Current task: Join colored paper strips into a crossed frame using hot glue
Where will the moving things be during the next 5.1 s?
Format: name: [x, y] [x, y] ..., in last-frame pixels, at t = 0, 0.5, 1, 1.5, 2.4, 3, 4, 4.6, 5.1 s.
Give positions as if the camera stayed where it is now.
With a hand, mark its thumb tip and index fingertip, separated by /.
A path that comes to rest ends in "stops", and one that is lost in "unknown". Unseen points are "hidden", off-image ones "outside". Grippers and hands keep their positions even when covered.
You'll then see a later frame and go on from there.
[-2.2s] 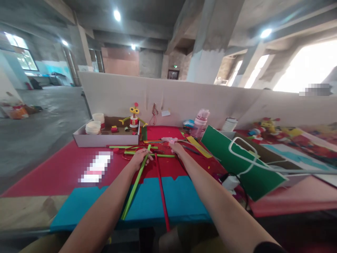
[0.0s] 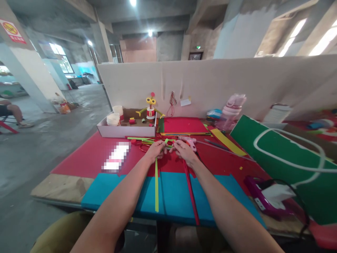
lime green paper strip: [156, 176] [161, 179] [160, 181] [160, 182] [166, 186] [177, 185] [191, 191] [190, 178] [182, 150]
red paper strip: [190, 190] [190, 190] [190, 191] [190, 191] [190, 191] [201, 174] [210, 178] [200, 156] [175, 135]
left hand: [168, 141]/[167, 146] [171, 143]/[169, 146] [173, 144]/[170, 147] [173, 145]/[172, 147] [172, 147]/[170, 148] [166, 143]/[164, 143] [172, 147]/[169, 148] [165, 144]/[163, 144] [154, 136]/[154, 136]

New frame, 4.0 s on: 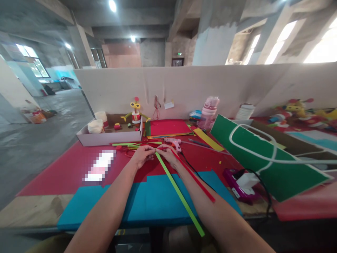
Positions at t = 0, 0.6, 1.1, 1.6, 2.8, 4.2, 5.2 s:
lime green paper strip: [177, 191] [176, 179] [168, 151] [189, 148] [184, 144] [185, 166] [125, 180]
red paper strip: [193, 176] [183, 156] [159, 138] [171, 141] [155, 138] [154, 138] [153, 140]
left hand: [157, 150]/[155, 151] [151, 147]/[149, 148] [140, 141]/[139, 140] [156, 150]/[154, 150] [157, 147]/[156, 151] [158, 152]/[156, 153] [158, 152]/[157, 154]

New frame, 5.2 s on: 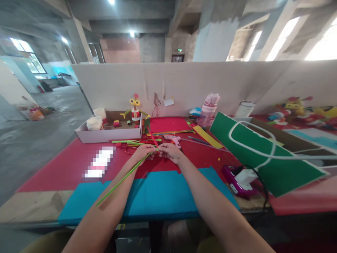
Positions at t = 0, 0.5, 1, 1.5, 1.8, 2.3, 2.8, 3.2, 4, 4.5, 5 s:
lime green paper strip: [125, 176] [132, 132] [142, 132] [143, 132] [143, 131] [142, 131] [140, 134] stops
red paper strip: [153, 137] [161, 138] [165, 135] [176, 132] [175, 135] [170, 137] [165, 139] stops
right hand: [157, 148]/[159, 148] [160, 142]/[163, 143] [157, 146]/[159, 147] [158, 144]/[160, 144] [159, 142]/[162, 144] [155, 146]/[158, 147] stops

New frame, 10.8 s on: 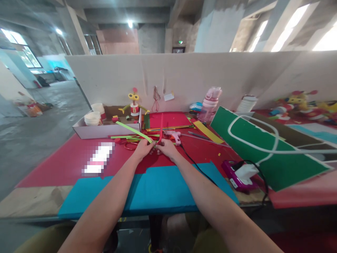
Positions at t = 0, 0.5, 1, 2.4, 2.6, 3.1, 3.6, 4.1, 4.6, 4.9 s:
lime green paper strip: [135, 131] [135, 130] [135, 131] [135, 131] [135, 131] [134, 131] [134, 131] [135, 132] [141, 128] [141, 127]

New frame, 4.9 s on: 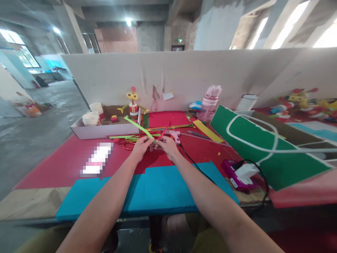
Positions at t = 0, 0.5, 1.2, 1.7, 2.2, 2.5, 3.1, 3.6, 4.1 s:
lime green paper strip: [140, 127] [141, 126] [142, 125] [145, 125] [158, 128] [157, 129] [161, 131] [167, 132] [167, 133]
red paper strip: [165, 131] [166, 131] [171, 137] [187, 145] [180, 170] [170, 128] [123, 125] [138, 123] [139, 126]

